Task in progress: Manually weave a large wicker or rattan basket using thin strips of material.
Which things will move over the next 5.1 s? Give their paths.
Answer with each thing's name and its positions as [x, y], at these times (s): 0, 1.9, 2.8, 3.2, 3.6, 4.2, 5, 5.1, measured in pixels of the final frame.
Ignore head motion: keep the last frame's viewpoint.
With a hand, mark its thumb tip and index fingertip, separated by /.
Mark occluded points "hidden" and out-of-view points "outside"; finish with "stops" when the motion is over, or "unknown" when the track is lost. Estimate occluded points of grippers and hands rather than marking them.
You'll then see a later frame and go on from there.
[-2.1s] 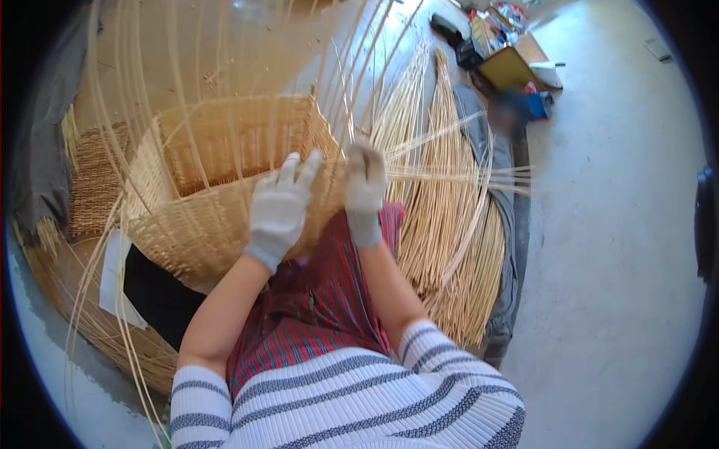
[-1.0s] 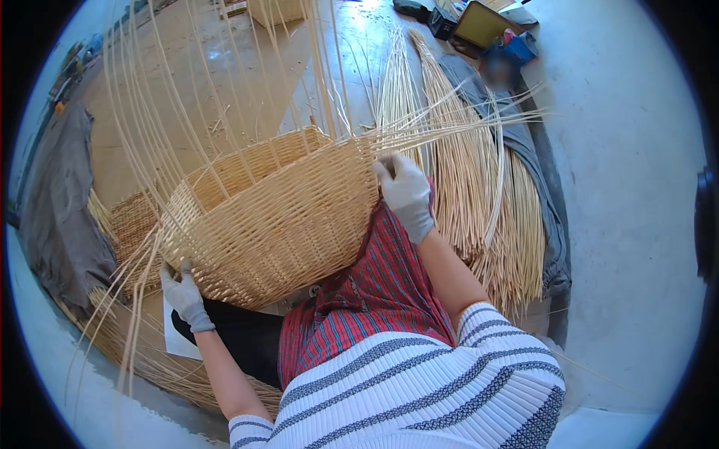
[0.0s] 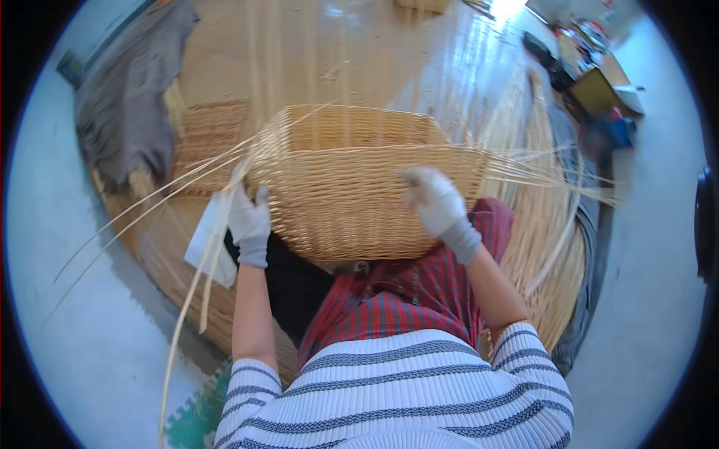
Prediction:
left hand: [256, 191]/[233, 174] [262, 198]/[254, 183] [299, 198]/[288, 157] [323, 185]/[313, 146] [337, 195]/[337, 148] [380, 182]/[396, 146] [252, 179]/[230, 169] [254, 175]/[235, 164]
right hand: [407, 194]/[401, 176] [318, 182]/[309, 177] [306, 137]/[306, 132] [346, 183]/[346, 167] [391, 110]/[403, 85] [434, 134]/[457, 96] [304, 224]/[292, 207] [258, 239]/[244, 217]

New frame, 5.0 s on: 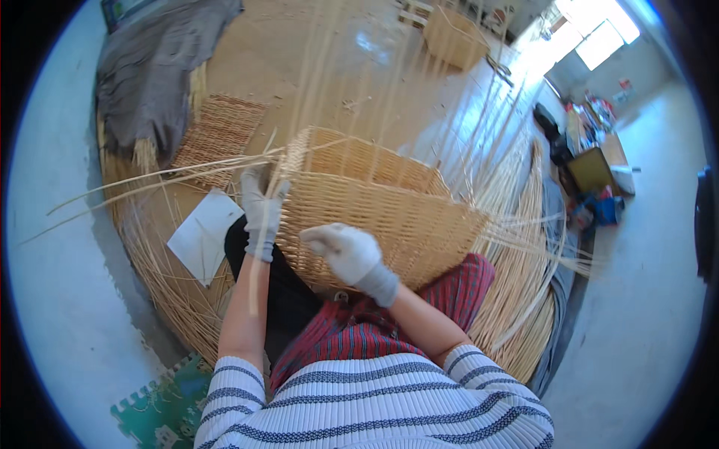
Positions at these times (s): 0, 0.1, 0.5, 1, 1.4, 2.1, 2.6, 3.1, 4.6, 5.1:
left hand: [279, 181]/[262, 164] [283, 179]/[267, 162] [269, 175]/[275, 148] [293, 170]/[292, 164] [277, 176]/[261, 162] [389, 222]/[405, 192] [432, 233]/[442, 199] [255, 174]/[256, 173] [311, 217]/[315, 174] [369, 223]/[372, 183]
right hand: [323, 239]/[316, 220] [278, 240]/[270, 215] [237, 231]/[243, 217] [315, 114]/[323, 76] [400, 188]/[396, 184] [426, 162]/[432, 141] [473, 180]/[477, 163] [295, 136]/[315, 117] [353, 139]/[355, 120] [408, 159]/[407, 136]

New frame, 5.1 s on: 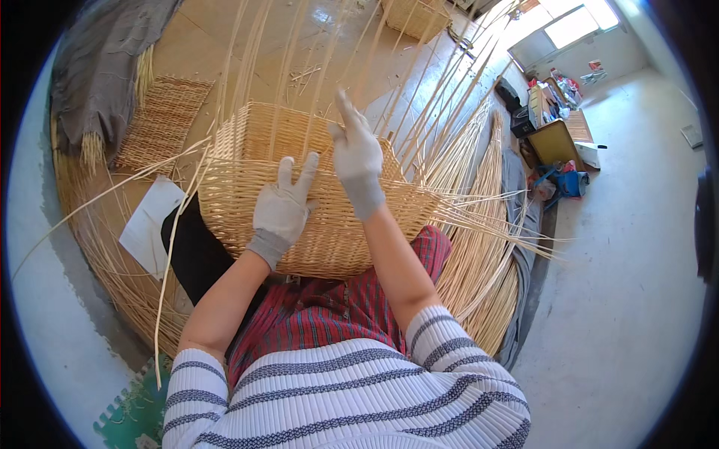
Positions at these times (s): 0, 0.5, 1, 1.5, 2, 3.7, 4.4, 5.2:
large unfinished wicker basket: [312, 193] [305, 192] [312, 190] [302, 191] [304, 181] [302, 191] [303, 191] [291, 184]
left hand: [310, 201]/[311, 158] [356, 202]/[368, 172] [217, 165]/[205, 158] [370, 207]/[376, 174] [221, 166]/[208, 156] [230, 180]/[225, 161] [343, 197]/[343, 165] [228, 168]/[221, 150]
right hand: [349, 130]/[348, 105] [414, 140]/[419, 124] [283, 232]/[276, 224] [400, 148]/[401, 140] [216, 231]/[203, 206] [321, 159]/[322, 145] [367, 123]/[365, 107] [225, 195]/[217, 176]

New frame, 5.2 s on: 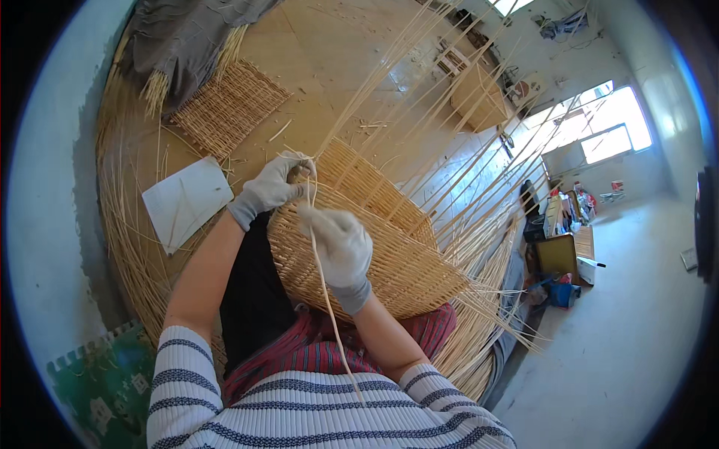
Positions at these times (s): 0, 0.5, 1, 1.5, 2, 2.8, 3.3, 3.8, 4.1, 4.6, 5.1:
large unfinished wicker basket: [365, 233] [367, 239] [371, 245] [368, 248] [366, 245] [375, 232] [365, 234] [377, 236] [377, 237] [390, 238] [378, 233]
left hand: [314, 193]/[312, 173] [319, 193]/[312, 178] [336, 186]/[297, 179] [328, 190]/[294, 172] [376, 241]/[385, 211] [305, 179]/[307, 164] [314, 188]/[307, 176] [314, 175]/[301, 170] [301, 203]/[295, 191] [311, 207]/[321, 186] [299, 185]/[289, 161]
right hand: [319, 220]/[323, 201] [354, 221]/[363, 200] [398, 154]/[404, 135] [391, 197]/[395, 178] [430, 231]/[429, 228] [265, 196]/[264, 181] [356, 204]/[349, 203] [380, 216]/[383, 198] [391, 233]/[394, 220] [366, 198]/[372, 192] [339, 219]/[349, 201]

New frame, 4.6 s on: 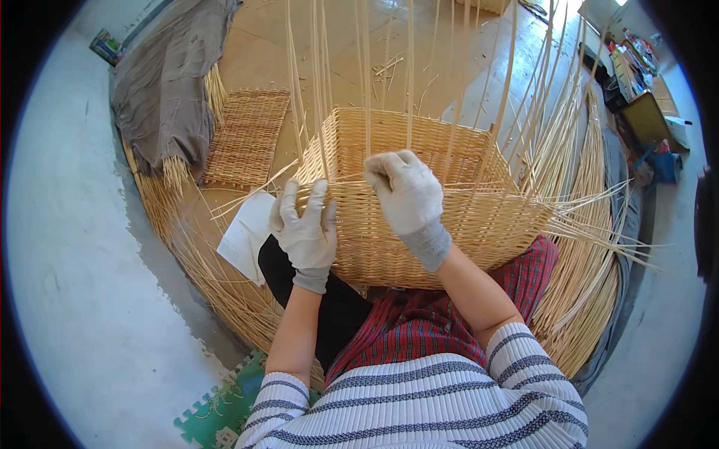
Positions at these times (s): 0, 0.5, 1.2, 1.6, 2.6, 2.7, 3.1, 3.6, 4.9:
large unfinished wicker basket: [418, 202] [402, 204] [406, 198] [402, 197] [404, 195] [404, 195] [377, 217] [369, 233] [374, 205]
left hand: [329, 204]/[322, 183] [305, 192]/[284, 175] [322, 189]/[307, 170] [319, 192]/[297, 176] [297, 142]/[303, 145] [306, 135]/[314, 142] [326, 128]/[326, 131] [325, 141]/[332, 148] [241, 283]/[239, 285]
right hand: [372, 170]/[374, 160] [353, 207]/[348, 187] [299, 247]/[289, 230] [294, 265]/[279, 250] [254, 266]/[227, 245] [297, 283]/[272, 257] [402, 235]/[395, 223] [405, 207]/[397, 195] [398, 223]/[392, 217]

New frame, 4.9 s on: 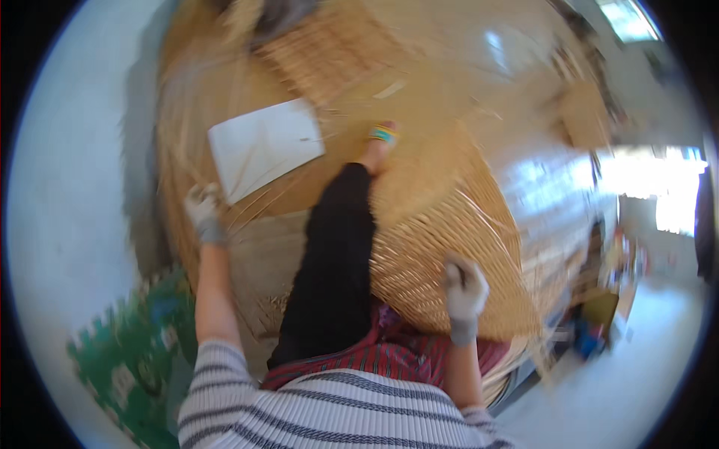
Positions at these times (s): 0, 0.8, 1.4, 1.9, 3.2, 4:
large unfinished wicker basket: [452, 241] [517, 274] [531, 282] [515, 289] [499, 292] [492, 275]
thin wicker strip: [185, 168] [297, 112] [355, 130] hidden [489, 215] outside
left hand: [208, 188]/[205, 187] [366, 118]/[361, 114] [422, 150]/[425, 147] [415, 177]/[424, 151] [443, 204]/[449, 172] [405, 148]/[403, 145]
right hand: [450, 265]/[448, 257] [425, 270]/[427, 256] [441, 273]/[442, 259] [428, 184]/[439, 163] [532, 207]/[516, 192] [420, 74]/[401, 66]

